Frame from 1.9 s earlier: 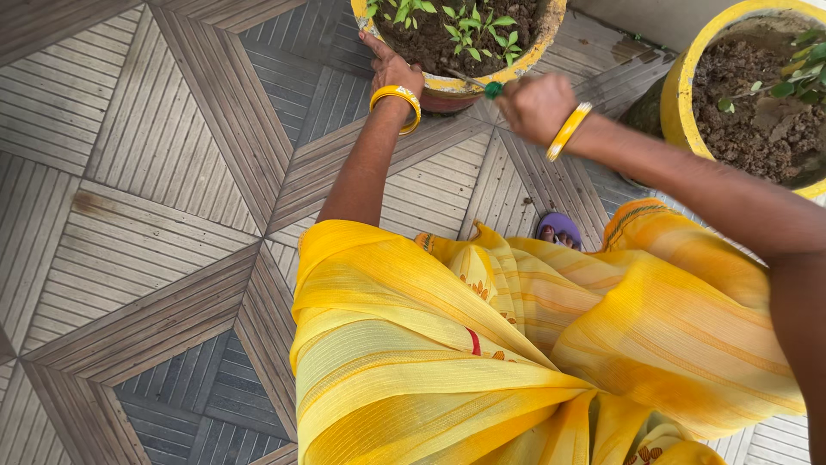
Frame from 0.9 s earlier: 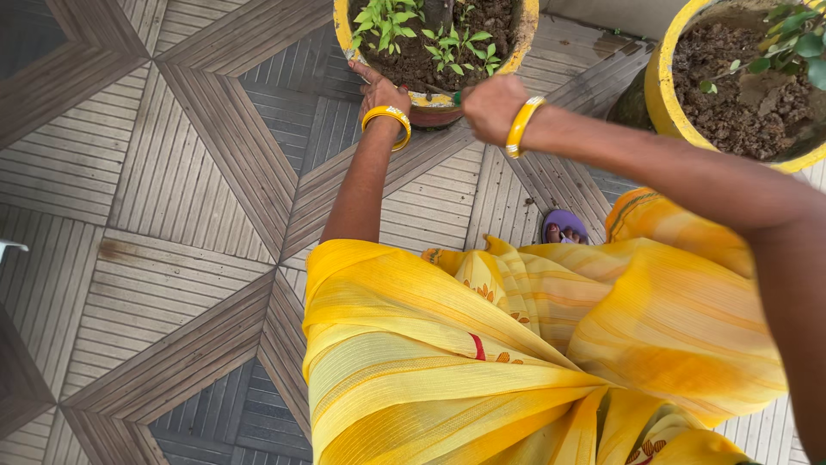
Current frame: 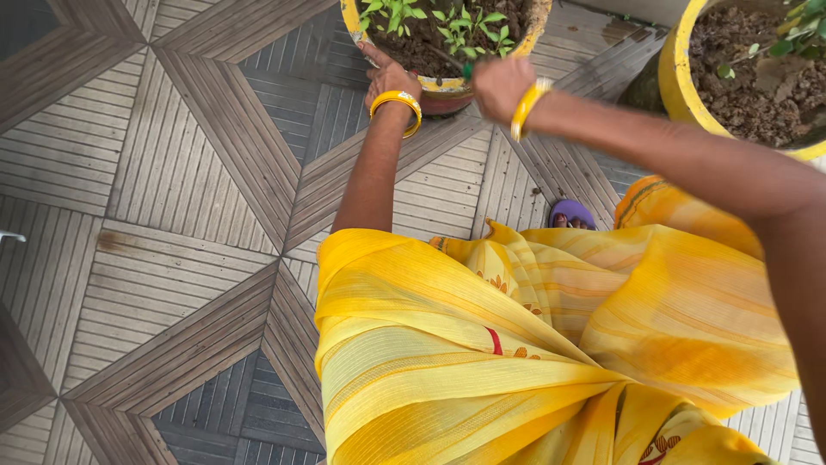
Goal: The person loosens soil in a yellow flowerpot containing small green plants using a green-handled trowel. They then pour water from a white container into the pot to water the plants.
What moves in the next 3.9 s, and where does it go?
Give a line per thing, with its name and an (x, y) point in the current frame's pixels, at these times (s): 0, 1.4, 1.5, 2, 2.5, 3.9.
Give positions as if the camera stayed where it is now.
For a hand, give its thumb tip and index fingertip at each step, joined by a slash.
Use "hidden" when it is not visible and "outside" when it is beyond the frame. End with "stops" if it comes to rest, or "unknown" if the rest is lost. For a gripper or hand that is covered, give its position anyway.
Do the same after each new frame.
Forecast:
green-handled trowel: (462, 67) (502, 76) (505, 82) (500, 63) hidden (501, 49)
left hand: (413, 74)/(352, 42) (408, 80)/(348, 43) (408, 78)/(347, 42) (404, 83)/(346, 47) (404, 84)/(344, 48) (408, 91)/(348, 58)
right hand: (486, 91)/(490, 88) (518, 83)/(534, 80) (523, 94)/(539, 89) (509, 67)/(522, 57) (506, 53)/(518, 50) (516, 50)/(535, 45)

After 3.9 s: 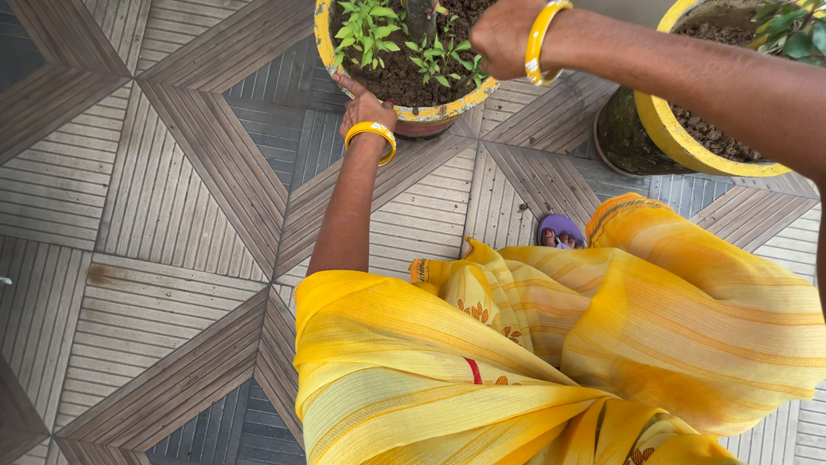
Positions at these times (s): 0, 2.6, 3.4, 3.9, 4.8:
green-handled trowel: (476, 61) outside outside outside outside
left hand: (390, 104)/(328, 75) (416, 88)/(357, 63) (410, 89)/(348, 65) (414, 90)/(347, 69) (417, 94)/(352, 71)
right hand: (491, 61)/(510, 55) outside outside outside outside

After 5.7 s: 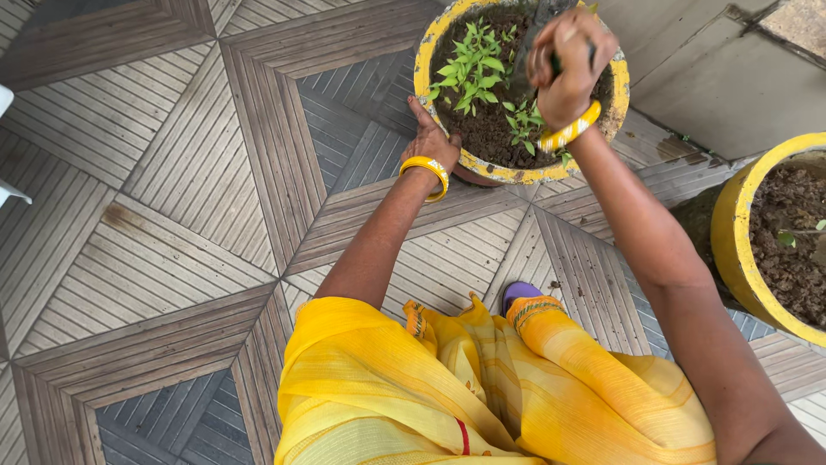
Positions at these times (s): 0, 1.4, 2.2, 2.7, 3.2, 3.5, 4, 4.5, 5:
green-handled trowel: (555, 62) (547, 70) (543, 90) (551, 52) (545, 67) (539, 72) (565, 89) (549, 93) (561, 90)
right hand: (559, 25)/(539, 48) (550, 38)/(532, 59) (543, 69)/(526, 73) (562, 11)/(535, 35) (551, 25)/(532, 43) (546, 44)/(529, 62) (565, 52)/(550, 62) (528, 70)/(514, 83) (540, 76)/(524, 87)

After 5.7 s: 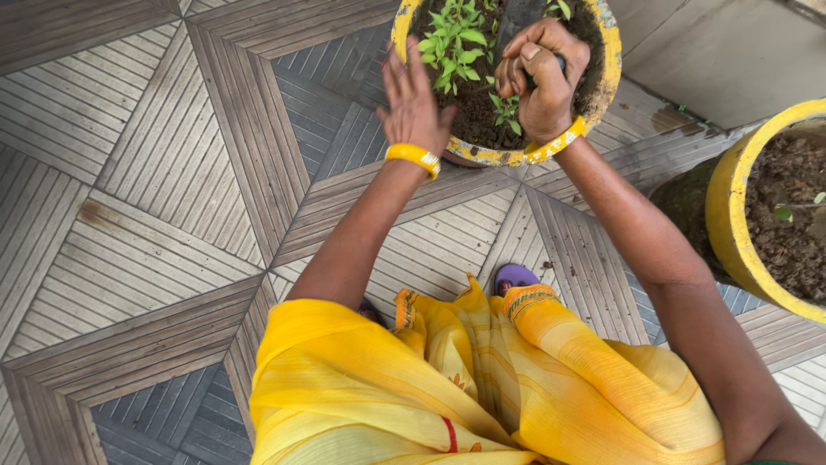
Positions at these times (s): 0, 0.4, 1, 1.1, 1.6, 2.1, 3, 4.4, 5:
green-handled trowel: (542, 72) (533, 62) (537, 60) (545, 56) (526, 26) (473, 51) (450, 26) outside outside
left hand: (454, 109)/(403, 42) (447, 72)/(435, 51) (426, 101)/(426, 83) (425, 108)/(424, 87) (472, 149)/(473, 106) (435, 125)/(374, 79) (440, 130)/(384, 96) (439, 134)/(383, 99) (440, 133)/(378, 86)
right hand: (530, 47)/(513, 57) (521, 40)/(504, 44) (528, 22)/(506, 47) (549, 19)/(517, 49) (498, 4)/(475, 26) (464, 28)/(449, 34) outside/(429, 7) outside/(397, 4) outside

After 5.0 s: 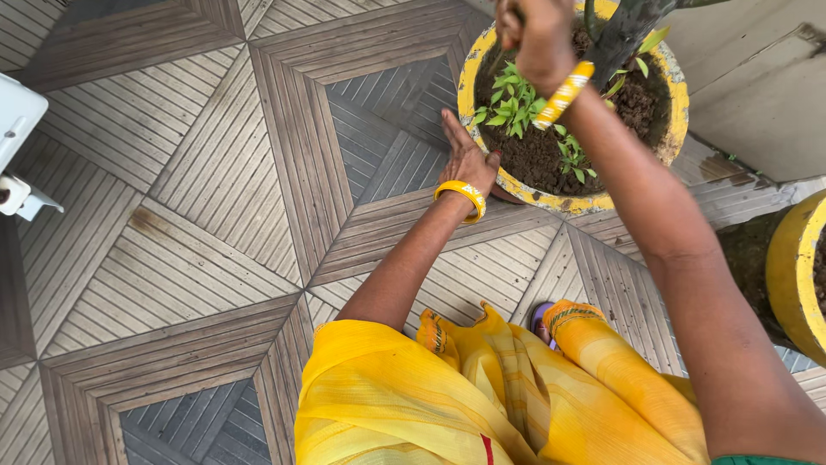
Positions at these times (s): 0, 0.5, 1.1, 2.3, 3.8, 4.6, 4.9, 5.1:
green-handled trowel: (515, 15) (523, 18) (521, 19) hidden (537, 27) (534, 24) stops
left hand: (495, 155)/(442, 105) (494, 151)/(510, 114) (501, 153)/(520, 116) (498, 151)/(519, 114) (523, 139)/(539, 103) stops
right hand: outside/(503, 18) outside/(494, 27) outside/(510, 17) outside/(523, 13) outside/(521, 16) outside/(513, 27) outside/(512, 13) (513, 1)/(506, 30)

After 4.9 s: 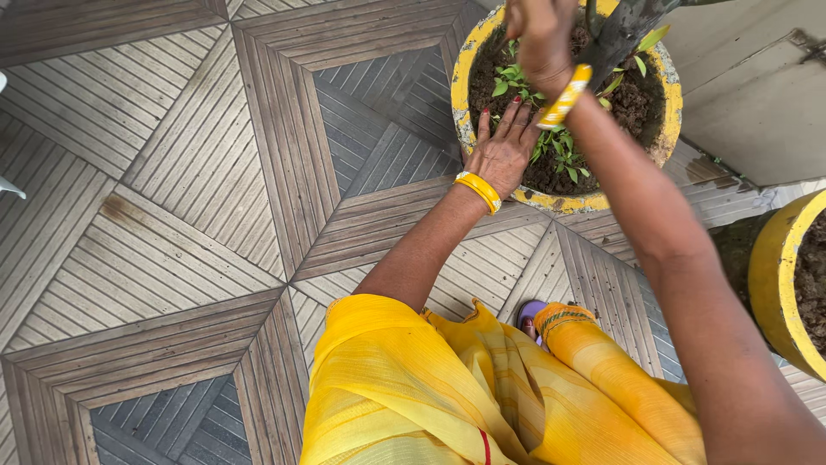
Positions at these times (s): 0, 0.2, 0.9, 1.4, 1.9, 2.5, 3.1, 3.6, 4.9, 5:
green-handled trowel: (546, 33) (545, 32) (549, 8) hidden hidden hidden (529, 42) (440, 119) hidden hidden
left hand: (521, 145)/(536, 114) (521, 146)/(538, 115) (516, 148)/(535, 115) (519, 145)/(533, 117) (515, 137)/(533, 87) (547, 142)/(562, 70) (541, 174)/(561, 110) (523, 158)/(543, 118) (512, 164)/(536, 103) (513, 164)/(535, 100)
right hand: outside/(524, 21) (527, 9)/(518, 38) outside/(511, 8) outside/(515, 22) outside/(525, 27) outside/(551, 35) (501, 37)/(494, 38) (427, 109)/(434, 105) unknown

